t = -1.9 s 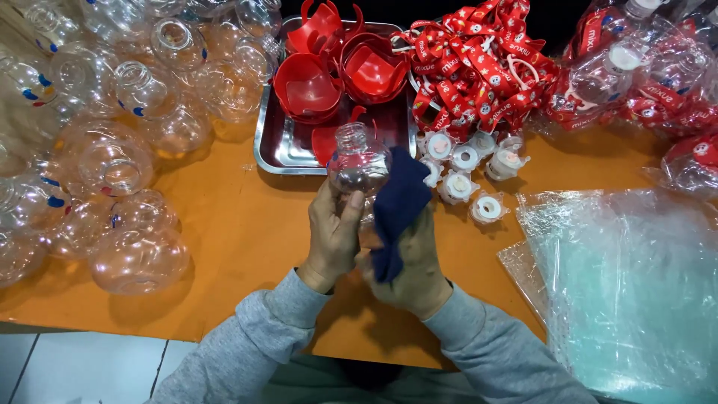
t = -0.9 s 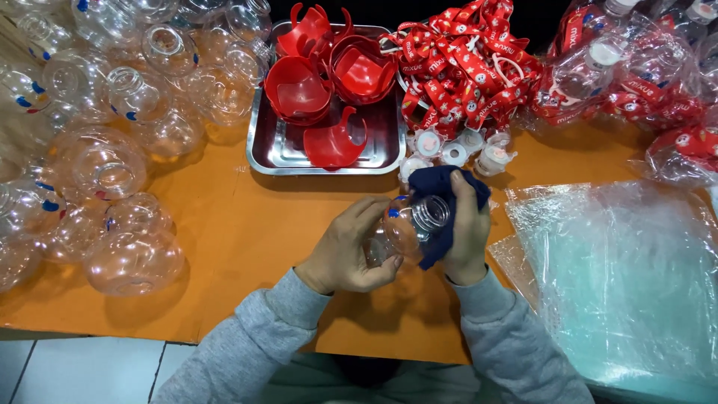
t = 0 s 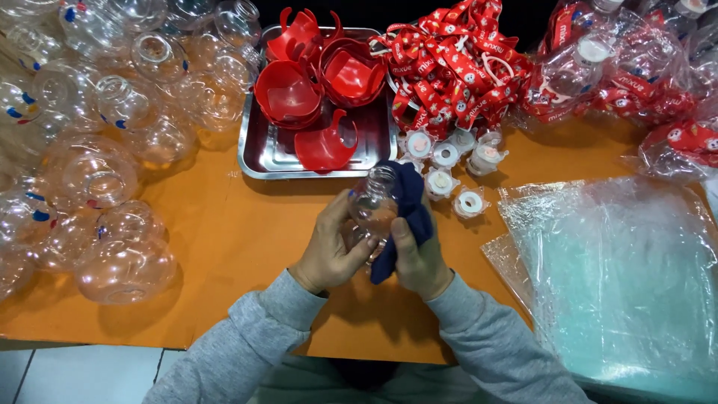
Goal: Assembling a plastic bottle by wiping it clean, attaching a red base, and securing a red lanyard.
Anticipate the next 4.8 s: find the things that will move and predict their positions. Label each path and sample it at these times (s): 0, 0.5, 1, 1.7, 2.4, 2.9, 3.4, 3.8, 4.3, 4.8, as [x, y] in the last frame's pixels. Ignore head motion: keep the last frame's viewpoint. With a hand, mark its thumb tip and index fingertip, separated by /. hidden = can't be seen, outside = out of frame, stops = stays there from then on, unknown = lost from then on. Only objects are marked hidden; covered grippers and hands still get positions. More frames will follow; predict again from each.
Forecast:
clear snowman-shaped plastic bottle: [374, 211] [373, 213] [358, 220] [352, 201] [349, 215] [360, 191] [349, 195] [367, 188] [352, 199] [357, 202]
navy blue cloth: [409, 211] [403, 202] [364, 200] [383, 206] [366, 202] [402, 205] [396, 203] [411, 199] [398, 210] [397, 215]
left hand: [383, 235]/[371, 222] [380, 239]/[374, 227] [354, 206]/[362, 211] [350, 205]/[362, 202] [343, 209]/[357, 207] [344, 191]/[343, 184] [363, 214]/[356, 186] [357, 197]/[350, 189] [353, 223]/[351, 169] [363, 220]/[350, 171]
right hand: [375, 216]/[382, 175] [387, 207]/[393, 167] [366, 238]/[346, 204] [384, 228]/[377, 206] [368, 239]/[365, 215] [368, 229]/[399, 169] [358, 233]/[381, 184] [373, 205]/[410, 170] [362, 220]/[376, 178] [356, 231]/[371, 182]

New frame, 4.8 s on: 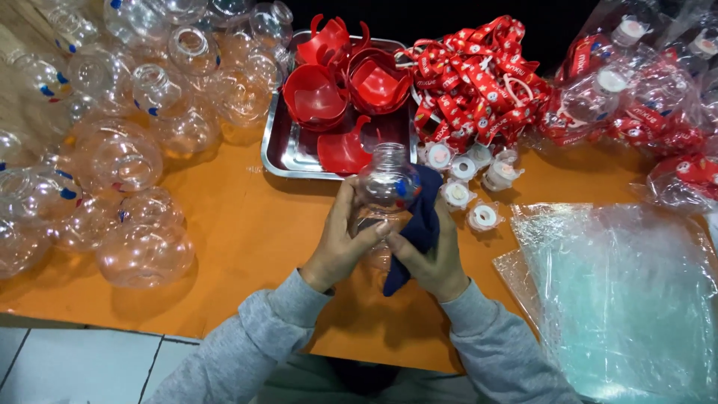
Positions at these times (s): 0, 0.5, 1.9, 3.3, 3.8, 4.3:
clear snowman-shaped plastic bottle: [384, 204] [394, 221] [414, 233] [386, 184] [370, 206] [388, 209]
navy blue cloth: [422, 219] [424, 238] [451, 232] [432, 202] [416, 212] [415, 240]
left hand: [389, 222]/[377, 173] [379, 236]/[366, 154] [397, 246]/[399, 169] [369, 197]/[384, 179] [376, 220]/[359, 167] [426, 222]/[383, 173]
right hand: [382, 232]/[398, 185] [423, 198]/[400, 187] [483, 190]/[431, 185] [414, 210]/[445, 166] [419, 214]/[403, 179] [432, 193]/[399, 180]

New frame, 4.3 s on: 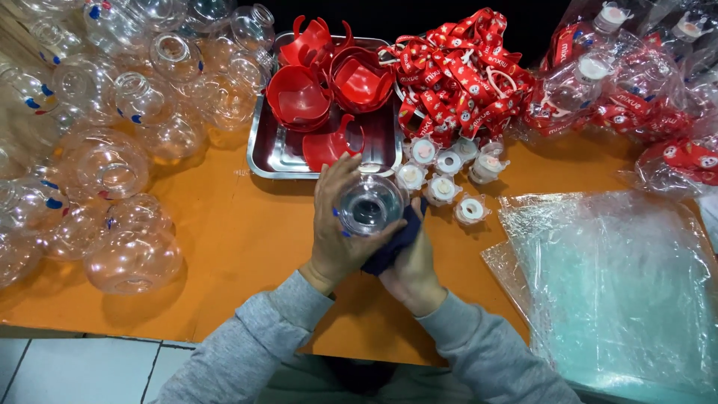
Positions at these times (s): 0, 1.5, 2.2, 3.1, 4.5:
clear snowman-shaped plastic bottle: [369, 209] [368, 245] [346, 221] [361, 214] [356, 218]
navy blue cloth: [397, 239] [407, 218] [399, 222] [394, 230] [408, 195]
left hand: [408, 220]/[362, 173] [401, 276]/[371, 223] [357, 227]/[353, 184] [368, 235]/[342, 165] [330, 195]/[333, 175]
right hand: [411, 191]/[379, 180] [396, 174]/[380, 196] [376, 217]/[382, 183] [398, 187]/[365, 197] [410, 216]/[404, 223]

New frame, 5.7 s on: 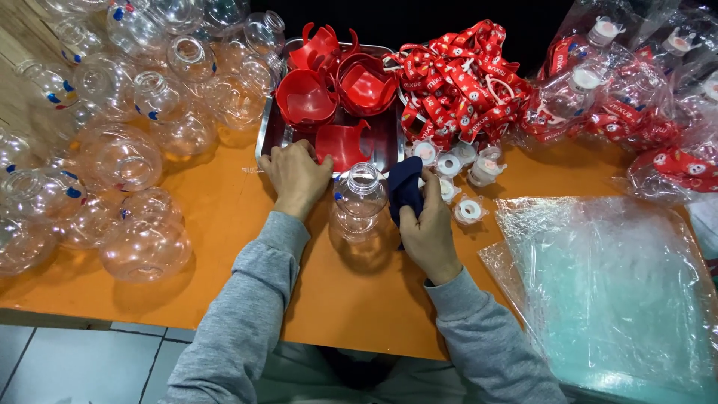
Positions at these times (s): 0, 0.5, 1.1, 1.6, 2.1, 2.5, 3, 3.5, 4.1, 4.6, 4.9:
navy blue cloth: [405, 187] [406, 187] [442, 193] [484, 180] [456, 180] [465, 178] [464, 171] [404, 195] [413, 207] [451, 188] [410, 222]
red plastic base with prongs: [341, 144] [339, 132] [393, 149] [442, 194] [415, 203] [420, 208] [407, 198] [397, 207] [396, 215] [407, 221] [395, 223]
left hand: [328, 160]/[313, 161] [314, 137]/[311, 141] [342, 164]/[340, 163] [425, 225]/[421, 222] [392, 213]/[410, 192] [392, 196]/[414, 190] [379, 183]/[400, 173] [375, 191]/[400, 179] [386, 188]/[419, 192] stops
right hand: [409, 212]/[412, 175] [410, 211]/[414, 173] [433, 201]/[434, 185] [467, 175]/[464, 182] [441, 191]/[437, 199] [469, 176]/[447, 192] [487, 165]/[491, 162] [406, 213]/[401, 204] [412, 211]/[410, 212] [492, 189]/[477, 182] [402, 209]/[403, 216]

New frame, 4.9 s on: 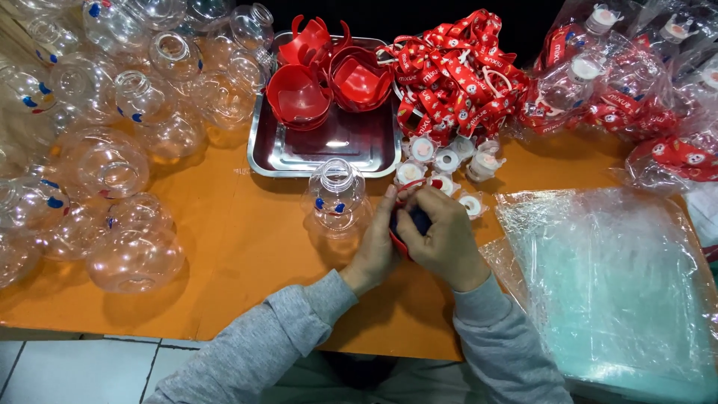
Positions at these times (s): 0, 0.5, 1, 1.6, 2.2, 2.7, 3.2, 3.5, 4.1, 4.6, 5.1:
navy blue cloth: [413, 221] [410, 230] [408, 220] [396, 229] [400, 225] [414, 201] [412, 211] [417, 202] [400, 224] [467, 209] [446, 186]
red plastic base with prongs: [399, 224] [398, 211] [399, 215] [393, 203] [395, 214] [402, 231] [398, 227] [401, 227] [395, 221] [423, 204] [415, 194]
left hand: [391, 185]/[420, 191] [376, 179]/[414, 187] [382, 187]/[412, 187] [370, 171]/[406, 176] [379, 182]/[417, 193] [385, 186]/[417, 194] [380, 184]/[412, 188] [382, 187]/[412, 190] [386, 176]/[412, 193] [393, 180]/[419, 190] [401, 179]/[422, 180]
right hand: [404, 208]/[406, 215] [402, 230]/[389, 217] [407, 226]/[408, 214] [379, 249]/[380, 222] [398, 236]/[385, 224] [409, 195]/[412, 191] [406, 218]/[405, 210] [409, 209]/[413, 189] [372, 253]/[381, 209] [445, 195]/[447, 179] [452, 179]/[446, 162]

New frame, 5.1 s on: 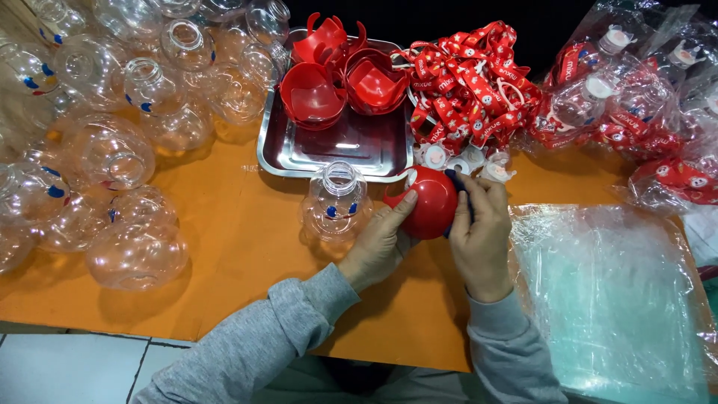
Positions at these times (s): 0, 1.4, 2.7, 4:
navy blue cloth: [460, 196] [398, 219] [426, 195] [479, 195]
red plastic base with prongs: [427, 203] [434, 197] [415, 218] [438, 226]
left hand: [416, 188]/[435, 189] [380, 177]/[437, 197] [397, 197]/[437, 217] [456, 251]/[462, 247]
right hand: [467, 190]/[460, 173] [381, 270]/[393, 195] [439, 245]/[432, 177] [471, 187]/[444, 187]

